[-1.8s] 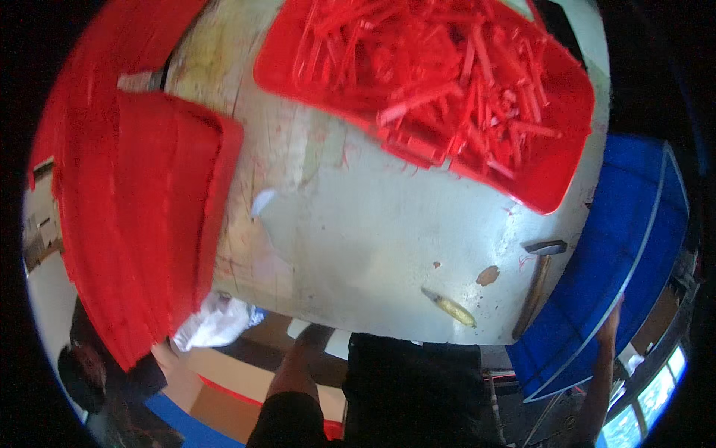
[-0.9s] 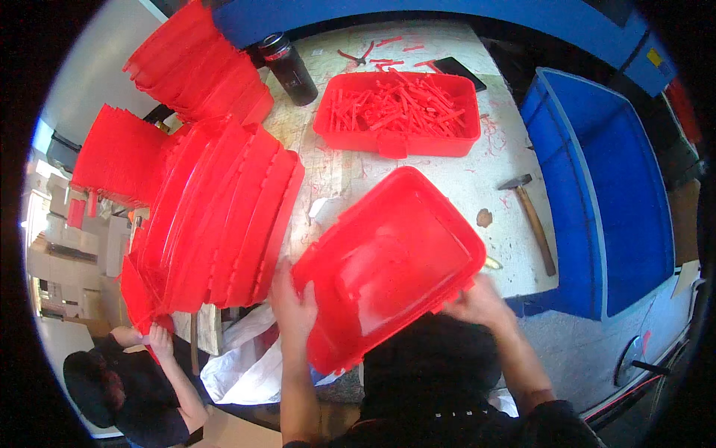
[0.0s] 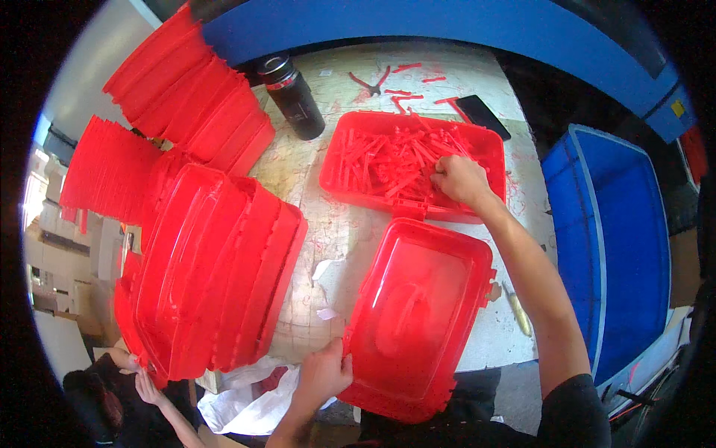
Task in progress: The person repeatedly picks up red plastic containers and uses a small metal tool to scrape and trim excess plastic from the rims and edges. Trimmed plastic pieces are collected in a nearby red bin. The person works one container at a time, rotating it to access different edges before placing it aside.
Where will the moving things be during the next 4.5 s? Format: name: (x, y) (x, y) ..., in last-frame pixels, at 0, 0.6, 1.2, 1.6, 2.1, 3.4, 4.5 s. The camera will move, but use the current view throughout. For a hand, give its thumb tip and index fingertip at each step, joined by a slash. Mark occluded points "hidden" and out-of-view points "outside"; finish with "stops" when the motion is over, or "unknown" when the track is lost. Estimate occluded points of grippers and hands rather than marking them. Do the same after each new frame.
red plastic toolbox lid: (416, 318) (429, 363) (420, 322) (430, 352) (431, 356) (440, 350) (439, 348)
thin red plastic strip: hidden (496, 330) (470, 299) (423, 276) (423, 285) (432, 277) (438, 274)
left hand: (351, 356)/(343, 343) (477, 359)/(475, 324) (400, 239)/(400, 217) (407, 284)/(403, 263) (417, 289)/(402, 275) (417, 279)/(405, 271) (423, 271)/(413, 265)
right hand: (435, 176)/(442, 174) (522, 302)/(510, 298) (476, 310)/(481, 303) (440, 283)/(443, 280) (442, 293)/(441, 287) (439, 283)/(447, 282) (447, 278)/(456, 282)

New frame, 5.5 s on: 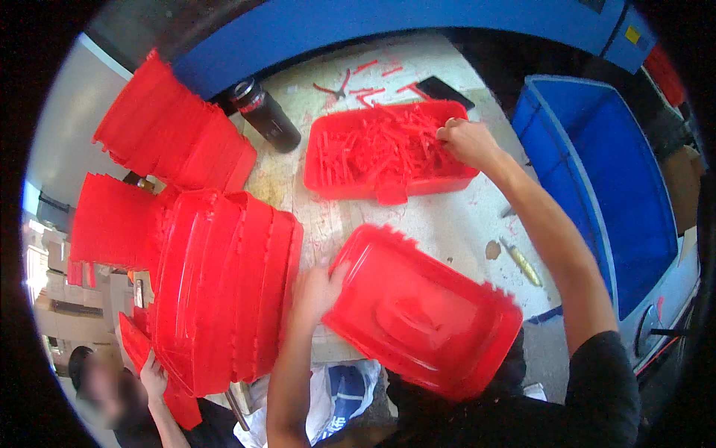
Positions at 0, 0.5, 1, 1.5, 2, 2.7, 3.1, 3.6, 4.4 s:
red plastic toolbox lid: (420, 311) (443, 289) (443, 289) (443, 299) (438, 332) (443, 331) (444, 330) (444, 326) (446, 324)
thin red plastic strip: hidden (466, 260) (494, 319) (535, 272) (453, 251) (459, 254) (457, 247) hidden hidden
left hand: (349, 267)/(334, 270) (473, 271)/(479, 255) (477, 299)/(486, 292) (490, 222)/(498, 212) (441, 258)/(429, 243) (450, 257)/(434, 249) (444, 252)/(431, 248) (444, 245)/(431, 243) (439, 242)/(431, 238)
right hand: (448, 141)/(444, 134) (484, 267)/(489, 274) (504, 303)/(519, 290) (541, 259)/(535, 265) (472, 256)/(471, 250) (470, 256)/(481, 258) (473, 251)/(478, 251) (469, 242)/(475, 243) (467, 240)/(473, 241)

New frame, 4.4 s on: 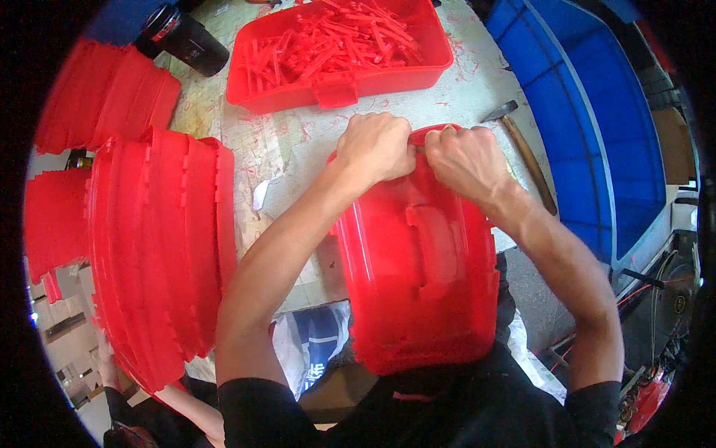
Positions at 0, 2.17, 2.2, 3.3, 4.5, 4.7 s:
red plastic toolbox lid: (418, 252) (392, 231) (393, 231) (396, 229) (394, 222) (367, 226)
small yellow-handled trimming knife: hidden (508, 223) (508, 221) (517, 216) (534, 238) (542, 223)
thin red plastic strip: hidden (486, 235) (486, 234) (489, 220) (490, 211) hidden
left hand: (402, 151)/(391, 147) (457, 170)/(436, 167) (458, 170)/(436, 167) (458, 162)/(437, 160) (449, 155)/(426, 145) (377, 145)/(352, 139)
right hand: (438, 148)/(445, 150) (511, 215)/(502, 233) (509, 213)/(501, 231) (525, 224)/(527, 222) (524, 246)/(534, 240) (534, 223)/(540, 224)

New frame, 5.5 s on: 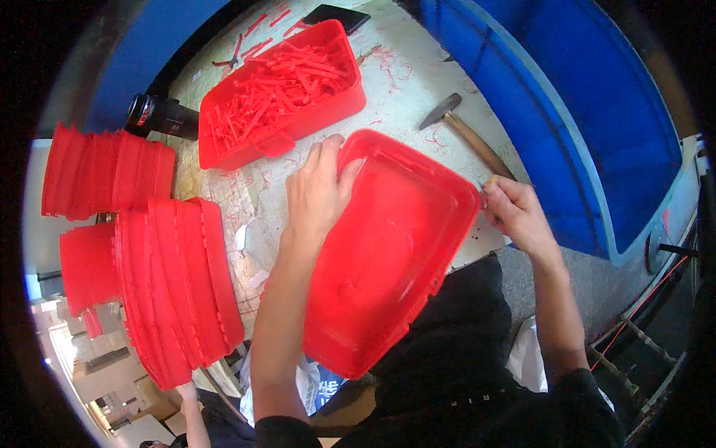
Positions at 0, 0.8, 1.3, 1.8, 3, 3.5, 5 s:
red plastic toolbox lid: (375, 252) (365, 278) (366, 276) (365, 286) (369, 283) (369, 280) (359, 236)
small yellow-handled trimming knife: (486, 195) (448, 230) (484, 293) (455, 210) (509, 271) (522, 301) hidden
thin red plastic strip: (414, 174) (426, 236) (427, 234) (426, 227) (435, 235) (432, 236) hidden
left hand: (357, 166)/(334, 141) (386, 200)/(372, 183) (386, 198)/(372, 183) (391, 195)/(376, 189) (391, 196)/(377, 183) (387, 198)/(372, 186) (289, 367)/(288, 368)
right hand: (485, 181)/(482, 206) (446, 224)/(448, 245) (484, 285)/(484, 295) (463, 213)/(469, 212) (492, 275)/(502, 269) (500, 305)/(512, 292) (455, 109)/(457, 104)

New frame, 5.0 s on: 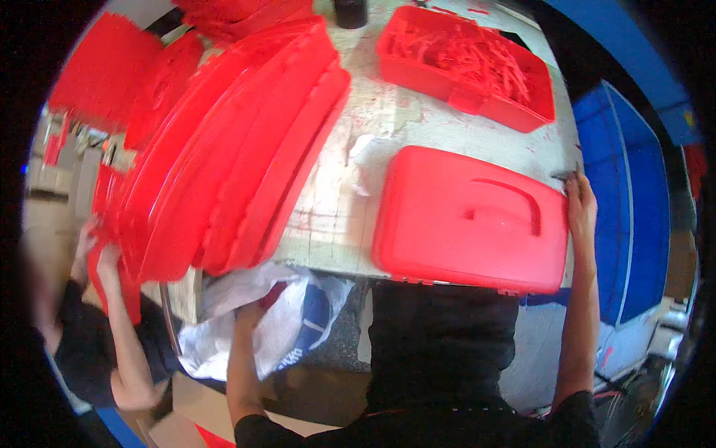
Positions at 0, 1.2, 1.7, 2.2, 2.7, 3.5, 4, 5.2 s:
red plastic toolbox lid: (470, 222) (470, 222) (455, 216) (459, 243) (444, 275) (468, 272) (463, 270) (464, 289)
small yellow-handled trimming knife: hidden (550, 193) (550, 193) (550, 193) (550, 193) (550, 193) (550, 193) (595, 286)
red plastic carry handle: hidden (262, 343) (589, 249) (495, 230) (480, 249) (502, 245) (510, 237) (490, 288)
left hand: (250, 311)/(248, 312) (256, 362)/(255, 352) (420, 158)/(396, 129) (448, 157)/(436, 152) (473, 183)/(460, 175) (508, 192)/(499, 183) (496, 190)/(488, 179) (489, 270)/(453, 253)
right hand: (571, 181)/(568, 177) (450, 369)/(443, 349) (584, 267)/(575, 261) (505, 241)/(503, 236) (489, 259)/(488, 259) (499, 255)/(500, 241) (516, 238)/(526, 219) (599, 279)/(595, 266)

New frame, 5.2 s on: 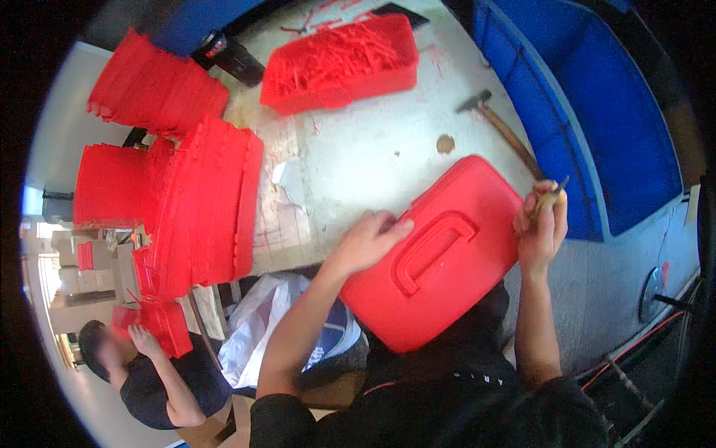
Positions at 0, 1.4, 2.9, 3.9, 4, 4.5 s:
red plastic toolbox lid: (434, 253) (342, 261) (342, 260) (567, 116) (551, 117) hidden
small yellow-handled trimming knife: (546, 202) (411, 263) (430, 276) (456, 155) stops
red plastic carry handle: (432, 244) (391, 273) (392, 276) (568, 102) (557, 104) hidden
left hand: (410, 227)/(389, 224) (330, 309)/(341, 278) (341, 316)/(342, 279) (158, 210)/(146, 203) (148, 208)/(142, 203) (445, 259)/(442, 270)
right hand: (543, 191)/(532, 179) (419, 266)/(420, 269) (424, 291)/(433, 282) (596, 120)/(594, 113) (578, 124)/(573, 111) (577, 138)/(572, 110)

